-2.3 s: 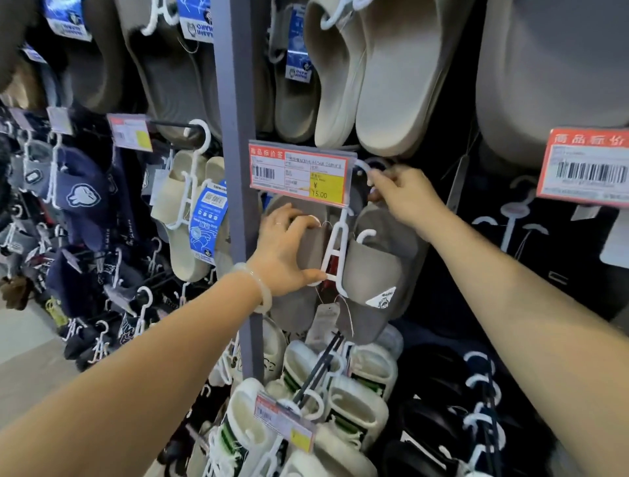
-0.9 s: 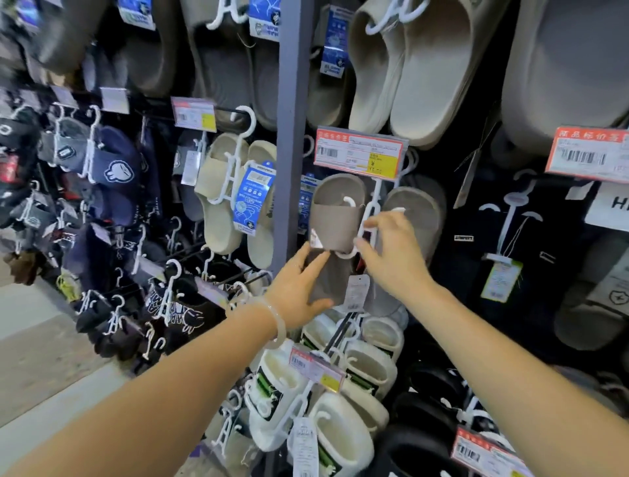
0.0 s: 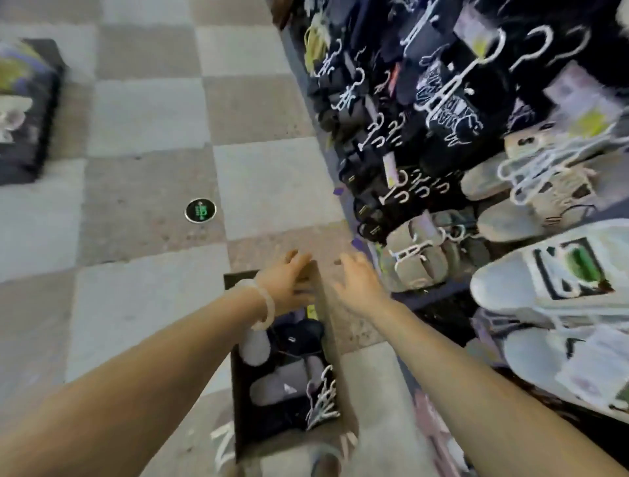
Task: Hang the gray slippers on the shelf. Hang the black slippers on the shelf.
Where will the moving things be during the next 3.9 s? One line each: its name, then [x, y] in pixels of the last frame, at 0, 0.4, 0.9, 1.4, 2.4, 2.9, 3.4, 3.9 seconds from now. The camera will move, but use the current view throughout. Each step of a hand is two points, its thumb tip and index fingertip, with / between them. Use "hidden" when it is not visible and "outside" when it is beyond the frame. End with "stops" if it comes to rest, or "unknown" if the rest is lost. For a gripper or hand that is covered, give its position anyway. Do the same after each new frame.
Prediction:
pair of gray slippers: [280, 379] [280, 379] [280, 379] [290, 373] [271, 358] [275, 342] [289, 350] [286, 335]
white plastic slipper hanger: hidden [309, 377] [320, 392] [318, 389] [304, 399] [323, 344] [332, 347] [311, 346]
left hand: [313, 297]/[309, 250] [273, 354]/[266, 325] [283, 382]/[273, 371] [284, 370]/[271, 361] [260, 374]/[257, 363] [246, 369]/[245, 354] [252, 342]/[259, 331] [272, 295]/[269, 292]
right hand: [329, 278]/[336, 259] [307, 339]/[313, 331] [324, 389]/[325, 391] [317, 375]/[321, 376] [284, 375]/[293, 373] [292, 338]/[311, 336] [297, 353]/[311, 347] [290, 379]/[297, 361]

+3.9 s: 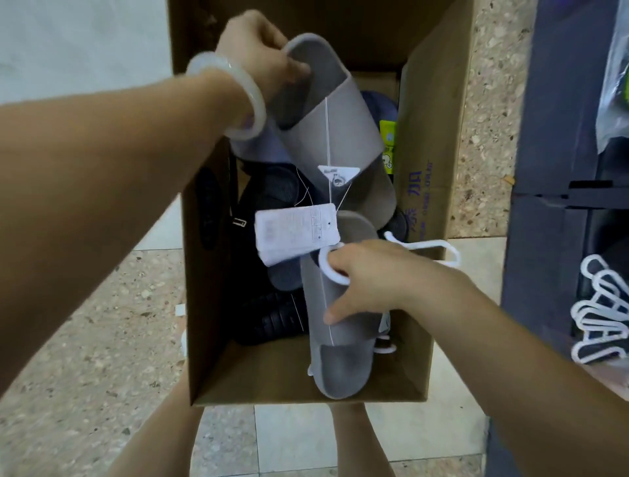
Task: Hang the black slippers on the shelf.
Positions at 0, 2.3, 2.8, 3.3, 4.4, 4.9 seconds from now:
pair of gray slippers: [334, 207] [366, 179] [329, 204] [309, 215] [310, 233] [317, 230]
white plastic slipper hanger: [398, 251] hidden hidden [314, 324] [353, 251] [344, 214]
left hand: [311, 64]/[305, 50] [254, 87]/[259, 69] [261, 123]/[275, 115] [254, 148]/[266, 134] [251, 174]/[260, 160] [273, 175]/[283, 159]

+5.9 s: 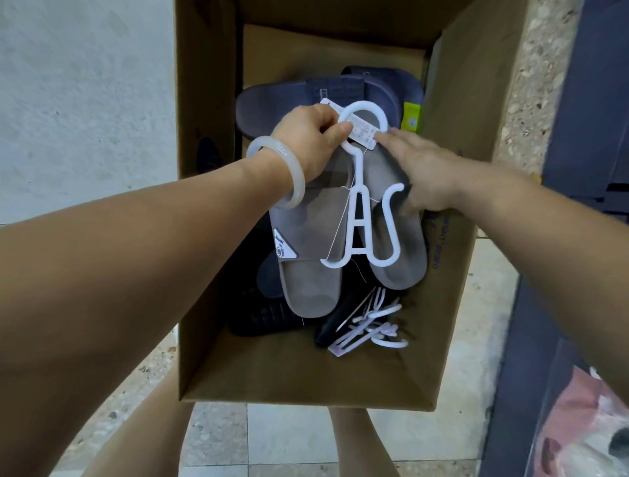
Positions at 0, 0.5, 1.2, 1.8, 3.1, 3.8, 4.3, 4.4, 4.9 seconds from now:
pair of gray slippers: [344, 226] [352, 214] [341, 224] [351, 220] hidden hidden hidden hidden hidden
white plastic slipper hanger: [360, 202] [349, 204] [344, 198] [365, 192] hidden hidden hidden hidden hidden
left hand: [345, 119]/[339, 137] [327, 113]/[325, 132] [325, 105]/[321, 122] [362, 158]/[368, 144] unknown
right hand: [398, 212]/[377, 131] [402, 193]/[388, 124] [329, 113]/[351, 105] [378, 72]/[376, 90] unknown

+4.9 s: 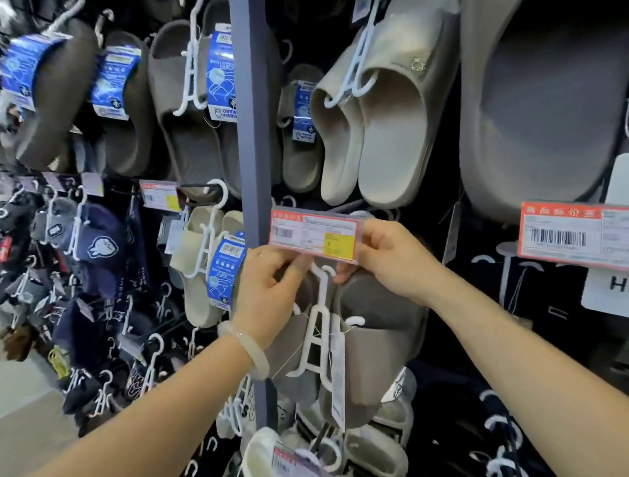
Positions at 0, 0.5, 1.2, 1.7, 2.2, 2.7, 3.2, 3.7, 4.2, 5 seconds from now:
white plastic slipper hanger: [318, 325] [335, 307] [318, 320] [311, 330] stops
left hand: [312, 247]/[324, 249] [325, 245]/[330, 246] [318, 329]/[293, 278] [309, 362]/[290, 306] [308, 383]/[308, 359] [300, 405]/[305, 379] [301, 394]/[306, 365] [294, 406]/[302, 376] [295, 406]/[302, 377] [298, 397]/[306, 368]
right hand: [335, 245]/[323, 243] [357, 226]/[352, 237] [371, 291]/[383, 253] [335, 357]/[341, 328] [353, 399]/[351, 381] [347, 364]/[327, 361] [380, 384]/[366, 387] [336, 377]/[327, 361] [350, 359]/[345, 319] [351, 320]/[355, 326]

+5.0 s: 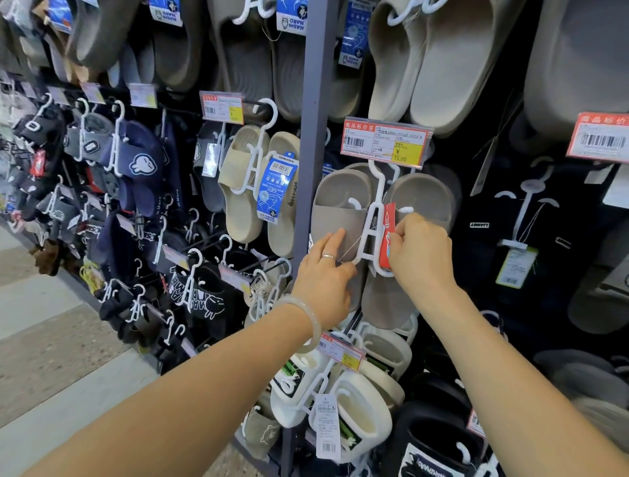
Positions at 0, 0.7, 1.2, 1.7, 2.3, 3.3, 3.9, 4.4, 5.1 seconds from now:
left hand: [345, 286]/[350, 266] [347, 284]/[355, 267] [336, 297]/[337, 241] [280, 331]/[268, 269] outside/[73, 462] outside outside outside outside
right hand: [398, 225]/[399, 232] [384, 237]/[398, 240] [339, 260]/[365, 269] [282, 335]/[273, 280] outside/[112, 448] outside outside outside outside

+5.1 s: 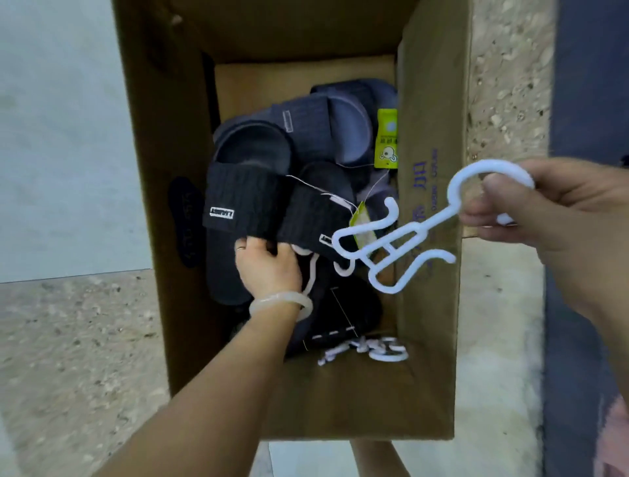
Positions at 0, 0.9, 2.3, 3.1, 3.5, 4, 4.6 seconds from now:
pair of black slippers: [275, 211] [257, 228] [284, 210] [258, 216] hidden hidden hidden
white plastic slipper hanger: [408, 234] [262, 248] [285, 236] [289, 213] [261, 160] hidden hidden
small white plastic hanger: [322, 264] [300, 264] [318, 247] [314, 308] [317, 332] [317, 332] hidden
left hand: [276, 242]/[272, 242] [235, 186]/[235, 148] [276, 217]/[269, 225] [275, 186]/[266, 206] [224, 68]/[200, 121] unknown
right hand: [483, 171]/[474, 175] [277, 170]/[277, 181] [346, 178]/[332, 169] [309, 213]/[313, 168] [355, 152]/[393, 43] unknown

